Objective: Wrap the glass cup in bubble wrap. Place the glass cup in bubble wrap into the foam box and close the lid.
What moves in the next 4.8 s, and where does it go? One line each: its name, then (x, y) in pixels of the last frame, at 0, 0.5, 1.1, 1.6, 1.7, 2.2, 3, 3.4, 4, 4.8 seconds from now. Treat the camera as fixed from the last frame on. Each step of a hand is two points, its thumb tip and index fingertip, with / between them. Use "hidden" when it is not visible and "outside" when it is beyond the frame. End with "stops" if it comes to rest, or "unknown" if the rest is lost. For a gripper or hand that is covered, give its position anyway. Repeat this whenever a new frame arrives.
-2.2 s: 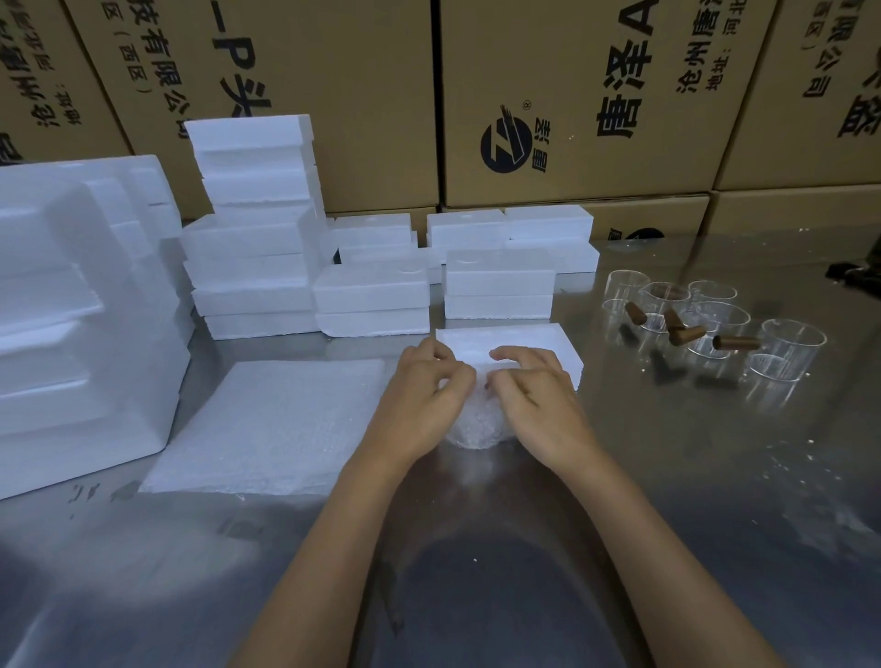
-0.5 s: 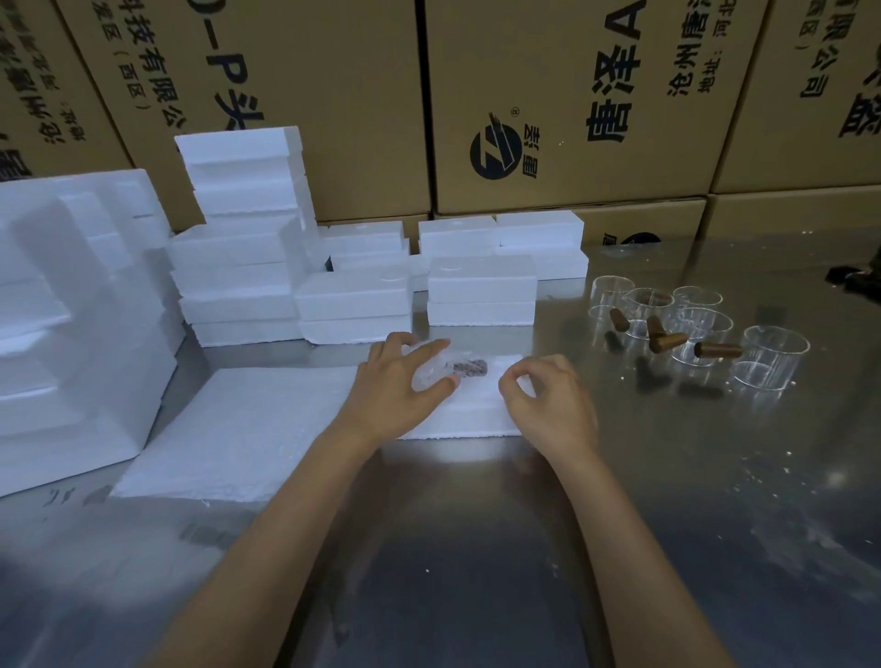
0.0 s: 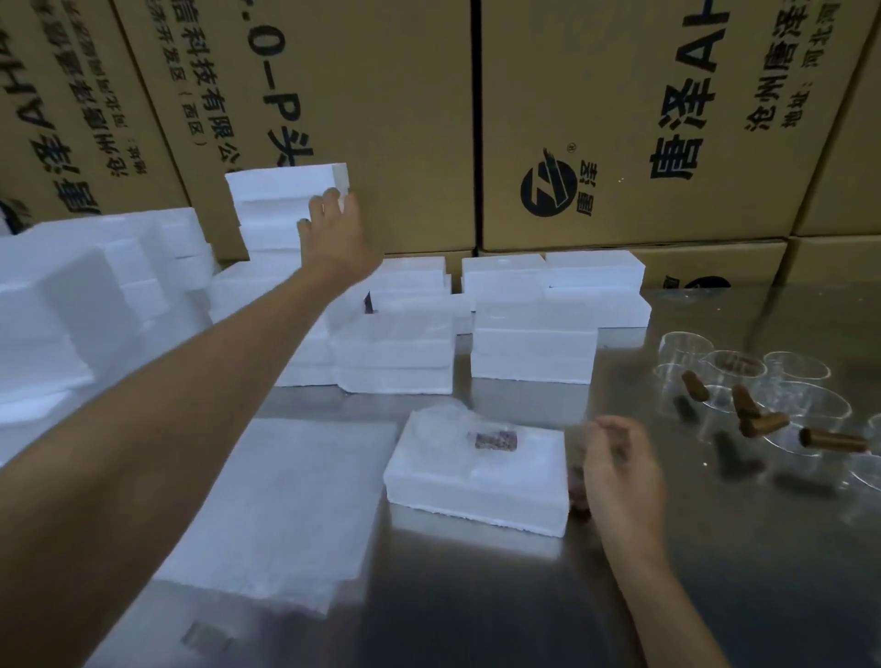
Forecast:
white foam box base: (478, 477) (478, 477) (478, 477) (478, 477) (478, 477) (480, 489) (489, 483) (508, 461) (531, 407) (524, 396)
white foam box lid: (286, 183) (291, 181) (356, 138) (496, 368) (484, 395) (476, 438) (482, 448) (502, 427) (534, 375) (529, 355)
left hand: (371, 246)/(348, 198) (323, 201)/(315, 155) (372, 173)/(369, 131) (422, 341)/(423, 359) (409, 370)/(408, 392) (393, 402)/(401, 375) (406, 424)/(417, 382) (478, 472)/(437, 387) (501, 412)/(465, 348) (621, 302)/(613, 274)
right hand: (590, 426)/(590, 419) (595, 432)/(589, 428) (596, 431)/(582, 426) (604, 398)/(584, 402) (576, 406)/(573, 406) (559, 430)/(547, 397) (557, 437)/(556, 388) (572, 423)/(586, 420) (566, 431)/(594, 403) (584, 413)/(566, 416)

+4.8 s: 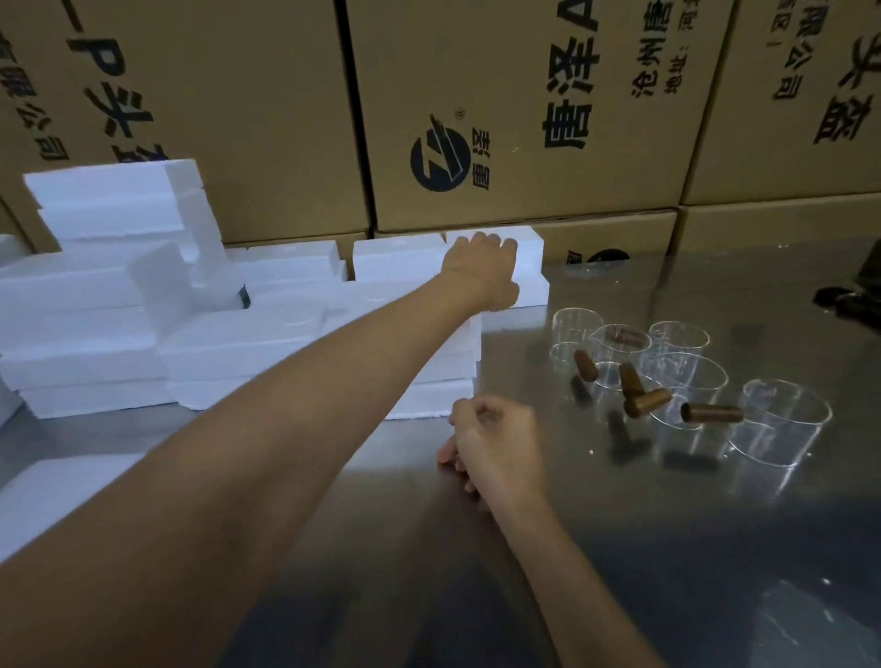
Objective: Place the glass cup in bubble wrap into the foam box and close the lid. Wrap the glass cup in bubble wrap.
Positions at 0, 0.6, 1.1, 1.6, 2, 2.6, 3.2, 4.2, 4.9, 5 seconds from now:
white foam box base: (516, 291) (526, 291) (559, 232) (400, 256) (358, 449) (340, 553) (295, 591) stops
glass cup with wooden handle: (686, 390) (686, 390) (686, 390) (686, 390) (686, 390) (686, 390) (667, 375) (264, 384) (271, 466) (282, 483)
bubble wrap bag: (55, 496) (55, 496) (55, 496) (55, 496) (55, 496) (55, 496) (55, 496) (180, 523) (204, 531) (231, 491)
left hand: (509, 279)/(501, 249) (503, 317)/(513, 281) (542, 279)/(541, 212) (416, 286)/(311, 192) (334, 475)/(284, 402) (284, 472)/(264, 428) (154, 469)/(167, 430) (125, 427)/(134, 449) (179, 458)/(205, 461) (201, 512)/(243, 502)
right hand: (460, 410)/(442, 416) (453, 402)/(457, 430) (461, 404)/(449, 425) (538, 361)/(496, 382) (481, 431)/(470, 445) (649, 417)/(625, 425) (625, 406)/(616, 411) (290, 469)/(266, 484) (287, 507)/(298, 554) (320, 494)/(310, 536)

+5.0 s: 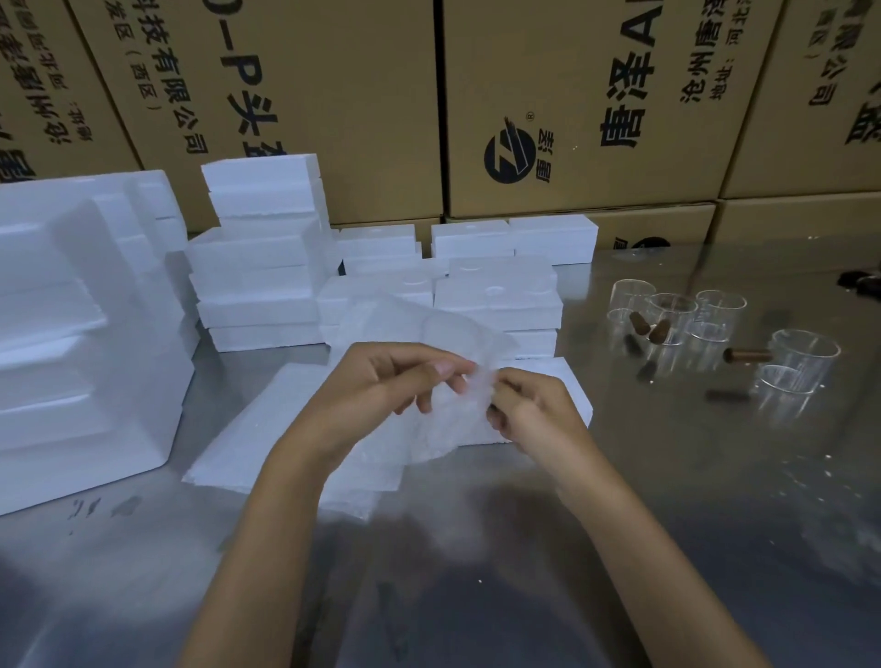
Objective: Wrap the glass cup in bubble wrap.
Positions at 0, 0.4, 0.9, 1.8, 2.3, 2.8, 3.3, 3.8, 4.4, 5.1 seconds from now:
white foam box base: (520, 397) (520, 397) (520, 397) (520, 397) (520, 397) (520, 397) (520, 397) (520, 397) (520, 397) (507, 380)
glass cup with wooden handle: (447, 379) (421, 356) (449, 356) (390, 336) (469, 372) (481, 410) (486, 427) (483, 437) (482, 446) (479, 405)
bubble wrap bag: (420, 379) (411, 362) (461, 362) (412, 338) (512, 361) (509, 387) (507, 405) (485, 436) (483, 448) (490, 408)
left hand: (449, 364)/(471, 361) (355, 313)/(324, 306) (441, 357)/(448, 337) (402, 330)/(398, 310) (485, 394)/(476, 363) (513, 427)/(484, 378) (489, 424)/(488, 409) (488, 414)/(484, 411) (473, 407)/(471, 431) (499, 421)/(489, 375)
right hand: (484, 380)/(478, 406) (484, 374)/(450, 399) (478, 397)/(472, 407) (438, 424)/(427, 427) (546, 338)/(540, 341) (527, 347)/(521, 356) (541, 352)/(539, 354) (509, 395)/(512, 428) (501, 408)/(490, 438) (553, 386)/(538, 396)

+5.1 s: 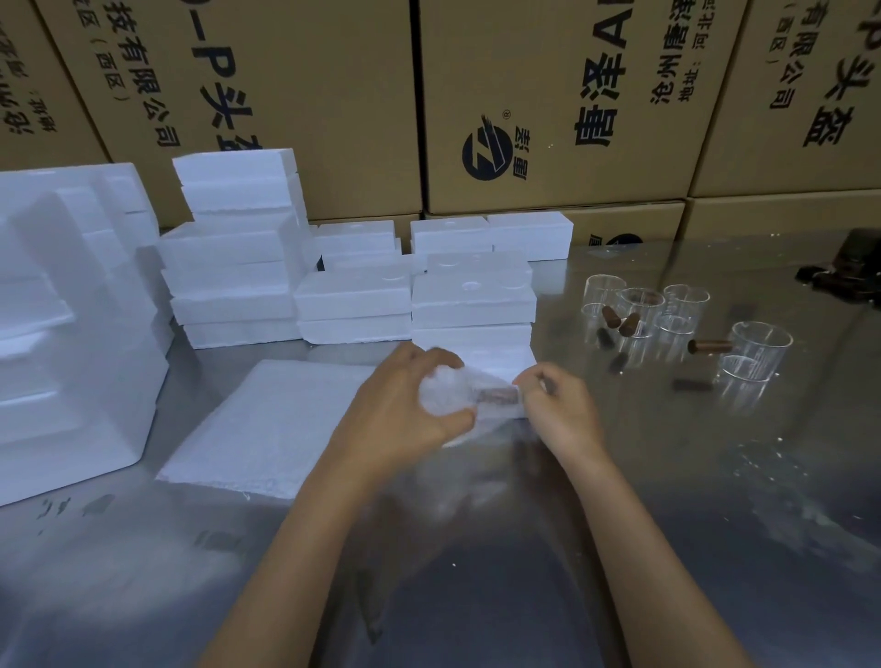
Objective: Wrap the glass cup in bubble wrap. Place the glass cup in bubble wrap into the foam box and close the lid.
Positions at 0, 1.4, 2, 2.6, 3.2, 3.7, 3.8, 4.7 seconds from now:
white foam box base: (482, 372) (438, 408) (438, 408) (438, 408) (438, 408) (438, 408) (438, 408) (447, 401)
glass cup with wooden handle: (454, 397) (405, 375) (405, 375) (405, 375) (405, 375) hidden hidden hidden
bubble wrap bag: (465, 399) (411, 374) (411, 374) (411, 374) (411, 374) hidden hidden hidden
white foam box lid: (234, 167) (234, 167) (242, 161) (333, 114) (435, 315) (435, 361) (434, 361) (443, 354)
left hand: (473, 411)/(463, 367) (348, 211)/(321, 179) (289, 183)/(271, 147) (345, 150)/(318, 105) (369, 290)/(381, 301) (371, 337)/(383, 342) (372, 337)/(385, 345) (381, 354)/(385, 321)
right hand: (527, 377)/(512, 388) (530, 347)/(525, 355) (522, 343)/(510, 343) (526, 346)/(510, 359) (531, 306)/(506, 323) (498, 344)/(506, 366) (498, 349)/(505, 370) (504, 342)/(505, 341)

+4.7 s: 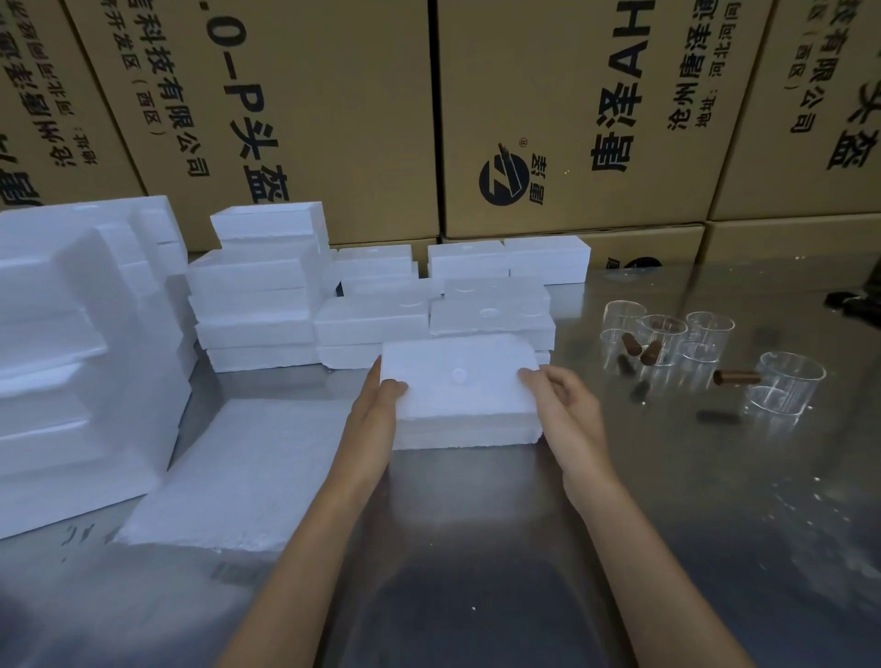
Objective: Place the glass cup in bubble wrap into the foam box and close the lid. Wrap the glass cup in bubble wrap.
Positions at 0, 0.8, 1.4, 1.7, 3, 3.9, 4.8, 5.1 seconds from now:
white foam box base: (465, 431) (484, 413) (506, 398) stops
white foam box lid: (461, 384) (488, 363) (495, 359) stops
white foam box base: (268, 220) (268, 220) (276, 221) (267, 210) (522, 463) (508, 473) stops
glass cup with wooden handle: (661, 339) (661, 339) (661, 339) (661, 339) (661, 339) (657, 304) (370, 399) (371, 411)
bubble wrap bag: (245, 471) (245, 471) (245, 471) (245, 471) (245, 471) (263, 472) (341, 452) (383, 412)
left hand: (400, 384)/(404, 349) (444, 329)/(409, 298) (309, 226)/(285, 197) (303, 221)/(295, 206) (575, 465)/(576, 439) (358, 454)/(336, 446) (324, 367)/(337, 369) (355, 377)/(375, 381)
right hand: (523, 372)/(524, 371) (511, 363)/(544, 335) (404, 405)/(401, 397) (406, 405)/(403, 397) (663, 376)/(651, 393) (647, 330)/(644, 344) (417, 421)/(410, 449) (426, 410)/(415, 436)

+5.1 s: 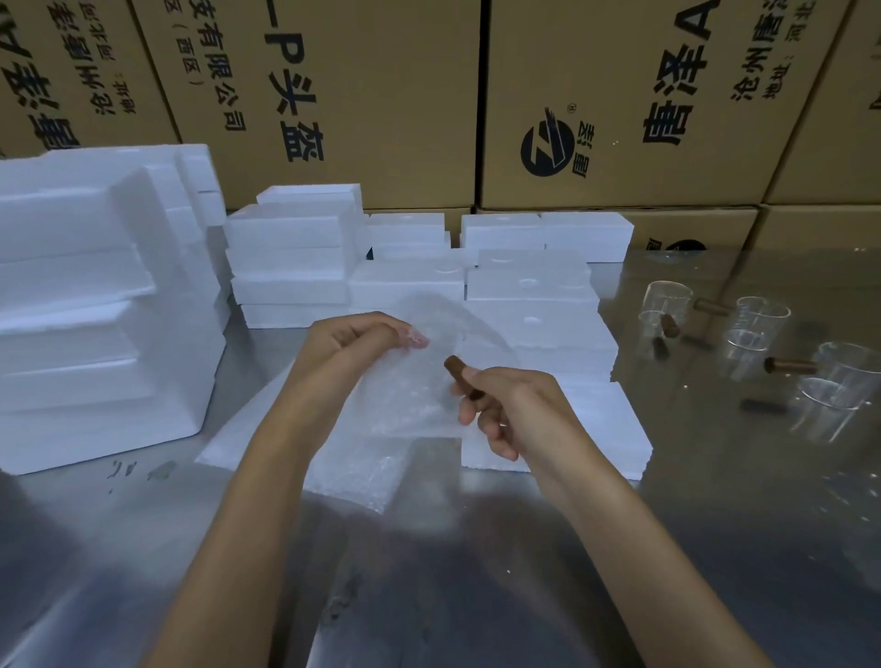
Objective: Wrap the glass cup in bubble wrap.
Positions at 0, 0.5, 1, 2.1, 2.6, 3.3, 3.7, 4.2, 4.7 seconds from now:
white foam box base: (567, 427) (567, 427) (567, 427) (567, 427) (567, 427) (567, 427) (567, 427) (567, 427) (581, 443)
glass cup with wooden handle: (410, 372) (416, 334) (457, 360) (510, 417) (507, 464) (508, 489) (502, 486) (516, 484) (512, 373)
bubble wrap bag: (420, 375) (442, 364) (498, 380) (535, 382) (517, 436) (510, 482) (501, 484) (518, 482) (523, 368)
left hand: (399, 335)/(420, 339) (358, 281)/(347, 261) (440, 309)/(470, 310) (531, 452)/(514, 378) (513, 456)/(507, 431) (517, 469)/(506, 477) (522, 436)/(521, 452) (572, 475)/(522, 439) (532, 380)/(513, 350)
right hand: (467, 374)/(454, 400) (468, 380)/(447, 376) (469, 413)/(447, 407) (570, 371)/(574, 384) (542, 425)/(548, 418) (559, 471)/(538, 441) (555, 468)/(518, 480) (630, 448)/(596, 420) (624, 442)/(589, 425)

